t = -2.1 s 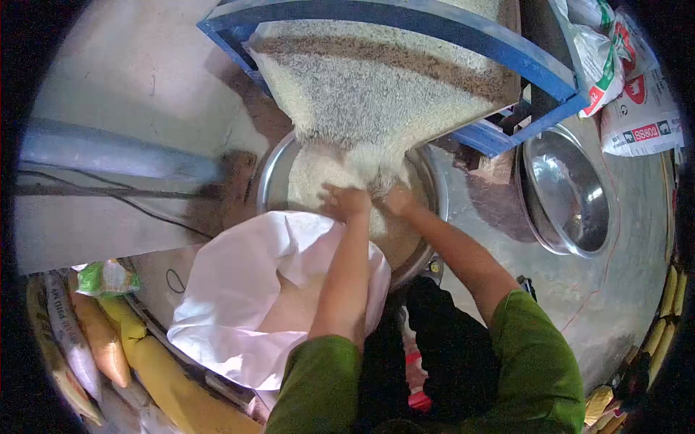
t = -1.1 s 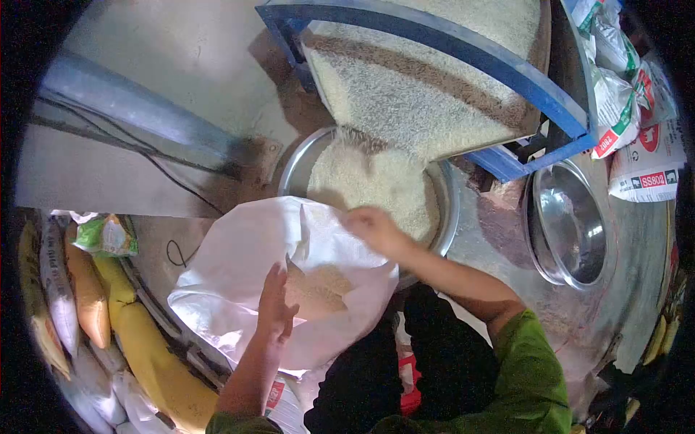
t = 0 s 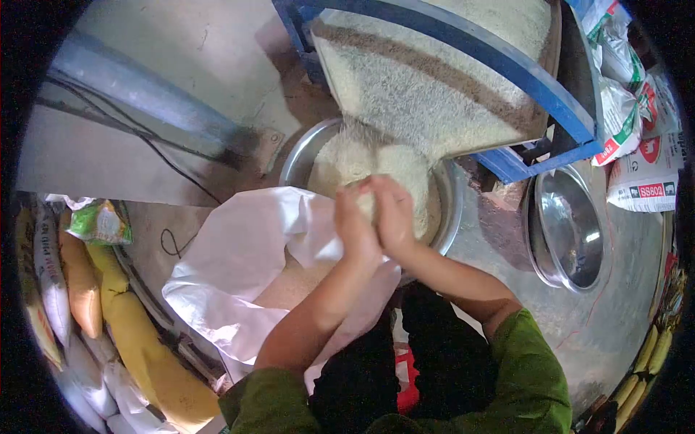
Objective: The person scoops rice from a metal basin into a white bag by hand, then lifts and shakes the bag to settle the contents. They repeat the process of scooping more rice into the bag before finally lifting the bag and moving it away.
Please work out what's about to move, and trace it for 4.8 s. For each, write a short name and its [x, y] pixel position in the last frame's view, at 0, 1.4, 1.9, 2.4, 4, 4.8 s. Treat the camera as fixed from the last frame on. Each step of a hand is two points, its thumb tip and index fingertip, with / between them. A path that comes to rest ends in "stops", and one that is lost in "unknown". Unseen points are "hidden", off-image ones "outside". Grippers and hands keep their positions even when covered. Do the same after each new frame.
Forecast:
left hand: [342, 193]/[362, 184] [321, 216]/[320, 206] [358, 229]/[358, 213] [368, 193]/[365, 192] [352, 174]/[359, 172] [346, 206]/[346, 204]
right hand: [375, 185]/[364, 193] [338, 210]/[332, 209] [402, 199]/[406, 198] [392, 189]/[385, 198] [382, 169]/[378, 171] [389, 183]/[387, 178]

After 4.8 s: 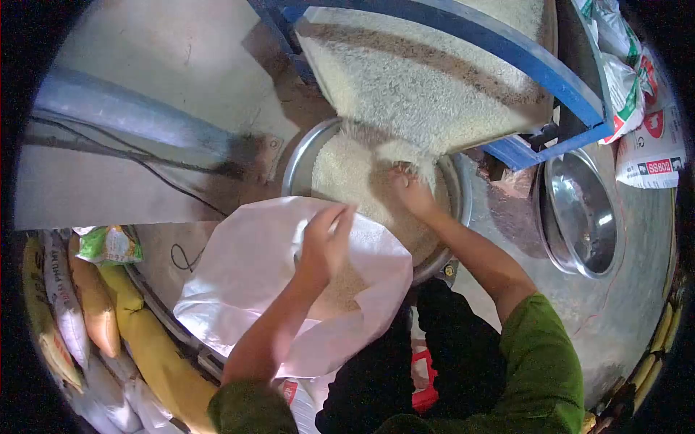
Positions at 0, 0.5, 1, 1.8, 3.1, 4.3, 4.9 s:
left hand: [350, 213]/[350, 210] [367, 173]/[367, 172] [297, 259]/[306, 250] [377, 189]/[368, 190] [366, 185]/[354, 186] [383, 187]/[370, 181] [358, 199]/[362, 190]
right hand: [394, 181]/[392, 176] [388, 172]/[383, 171] [317, 270]/[312, 260] [387, 185]/[381, 185] [393, 197]/[391, 187] [414, 190]/[418, 183] [381, 183]/[370, 185]

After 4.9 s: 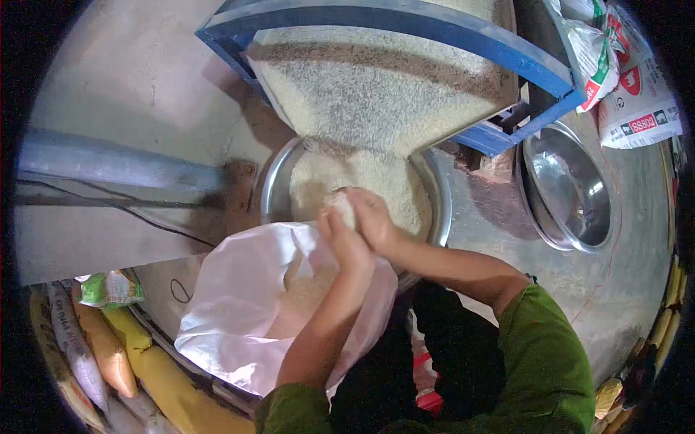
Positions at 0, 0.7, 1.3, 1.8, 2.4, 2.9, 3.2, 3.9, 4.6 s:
left hand: [330, 215]/[333, 205] [343, 192]/[327, 185] [311, 213]/[317, 205] [329, 250]/[322, 232] [343, 201]/[342, 202] [282, 300]/[281, 291] [361, 198]/[342, 197] [301, 245]/[310, 230] [365, 195]/[347, 200]
right hand: [349, 196]/[339, 199] [390, 189]/[396, 175] [337, 197]/[329, 204] [364, 203]/[364, 198] [361, 190]/[354, 197] [322, 266]/[318, 264] [385, 194]/[388, 183] [326, 222]/[321, 230] [385, 201]/[388, 184]

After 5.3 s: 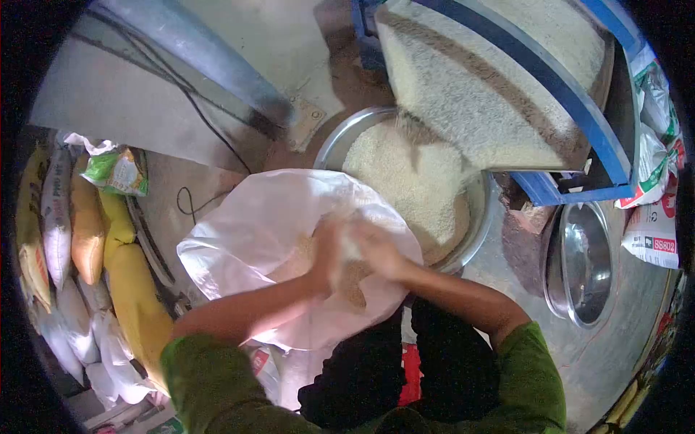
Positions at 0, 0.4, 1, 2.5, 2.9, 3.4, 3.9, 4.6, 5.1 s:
white woven rice bag: [298, 256] [298, 256] [298, 256] [298, 256] [298, 256] [298, 256] [298, 256] [307, 256] [284, 263]
left hand: [346, 221]/[353, 217] [418, 211]/[409, 203] [406, 183]/[407, 185] [383, 181]/[390, 178] [329, 229]/[334, 223] [428, 198]/[408, 195] [392, 191]/[396, 188] [239, 275]/[193, 246] [223, 297]/[194, 284]
right hand: [362, 225]/[354, 225] [434, 190]/[436, 184] [430, 186]/[421, 189] [408, 177]/[397, 183] [402, 205]/[398, 199] [437, 202]/[440, 195] [416, 188]/[405, 189] [384, 213]/[381, 204] [314, 277]/[333, 274]

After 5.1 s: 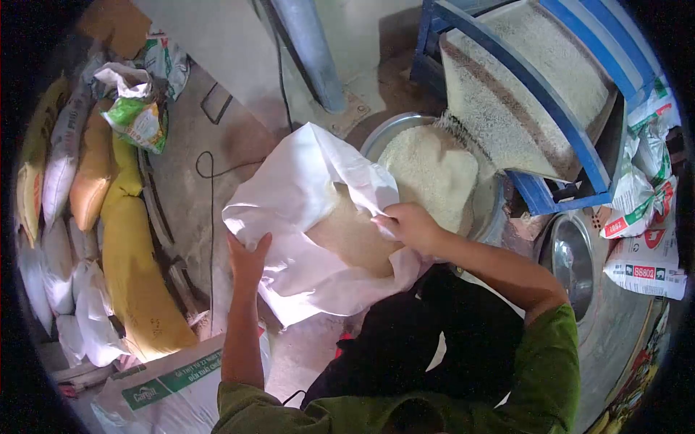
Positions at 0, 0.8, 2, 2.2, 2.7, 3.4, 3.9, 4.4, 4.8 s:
white woven rice bag: [320, 226] [330, 227] [326, 236] [335, 237] [336, 229] stops
left hand: [268, 238]/[235, 223] [291, 269]/[273, 268] [250, 276]/[242, 274] [355, 213]/[347, 206] [433, 163]/[424, 161] [386, 169]/[398, 168] [449, 177]/[445, 174] [441, 170]/[436, 173] [415, 183]/[406, 174]
right hand: [378, 219]/[389, 223] [412, 223]/[426, 222] [412, 210]/[430, 218] [445, 199]/[452, 213] [460, 187]/[459, 183] [431, 173]/[417, 175] [463, 190]/[463, 189] [453, 183]/[446, 182] [438, 179]/[426, 182]

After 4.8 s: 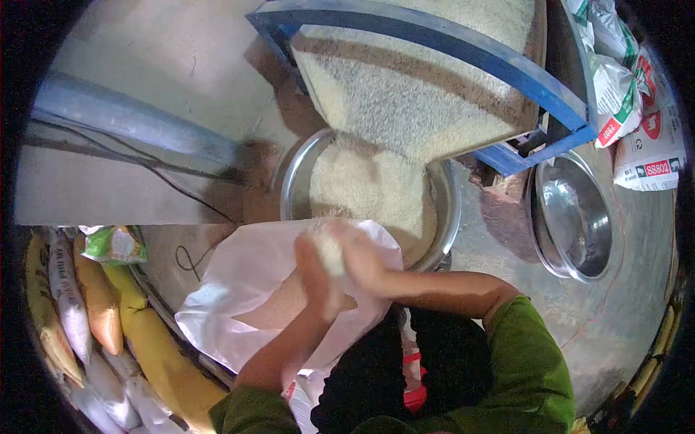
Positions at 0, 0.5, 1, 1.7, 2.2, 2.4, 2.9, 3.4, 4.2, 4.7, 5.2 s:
left hand: [315, 246]/[310, 231] [347, 216]/[347, 208] [363, 172]/[362, 174] [298, 274]/[302, 267] [374, 184]/[373, 190] [360, 183]/[363, 185] [279, 244]/[303, 230] [292, 251]/[299, 246] [349, 179]/[348, 181] [291, 251]/[304, 241] [353, 185]/[346, 178]
right hand: [335, 231]/[328, 236] [393, 192]/[398, 188] [387, 180]/[386, 175] [346, 251]/[341, 244] [398, 193]/[400, 184] [381, 184]/[375, 187] [308, 232]/[300, 237] [344, 239]/[341, 236] [376, 175]/[369, 177] [321, 240]/[316, 245] [396, 179]/[391, 177]

